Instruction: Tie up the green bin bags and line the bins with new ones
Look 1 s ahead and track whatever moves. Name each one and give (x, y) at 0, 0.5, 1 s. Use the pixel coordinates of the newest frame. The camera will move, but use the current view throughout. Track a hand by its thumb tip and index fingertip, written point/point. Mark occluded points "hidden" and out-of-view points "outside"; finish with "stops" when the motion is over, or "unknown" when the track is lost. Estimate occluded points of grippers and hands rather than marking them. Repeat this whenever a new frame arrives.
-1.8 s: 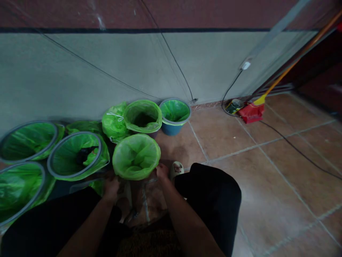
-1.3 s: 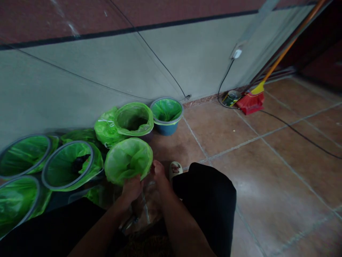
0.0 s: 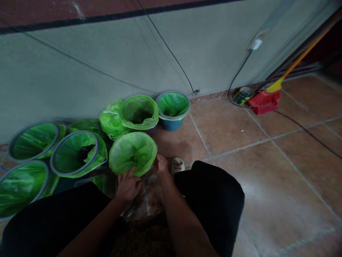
left hand: (140, 181)/(140, 181) (137, 177)/(140, 176) (146, 168)/(143, 159)

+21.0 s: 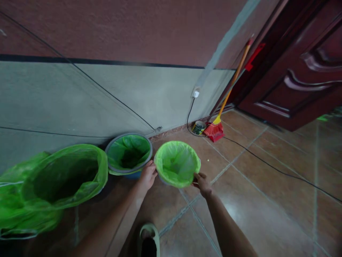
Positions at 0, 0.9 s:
light grey bin: (176, 170) (168, 154)
new green bin bag: (177, 163) (170, 143)
left hand: (157, 167)/(155, 162) (163, 160)/(161, 159)
right hand: (192, 171)/(194, 176) (173, 156)/(174, 157)

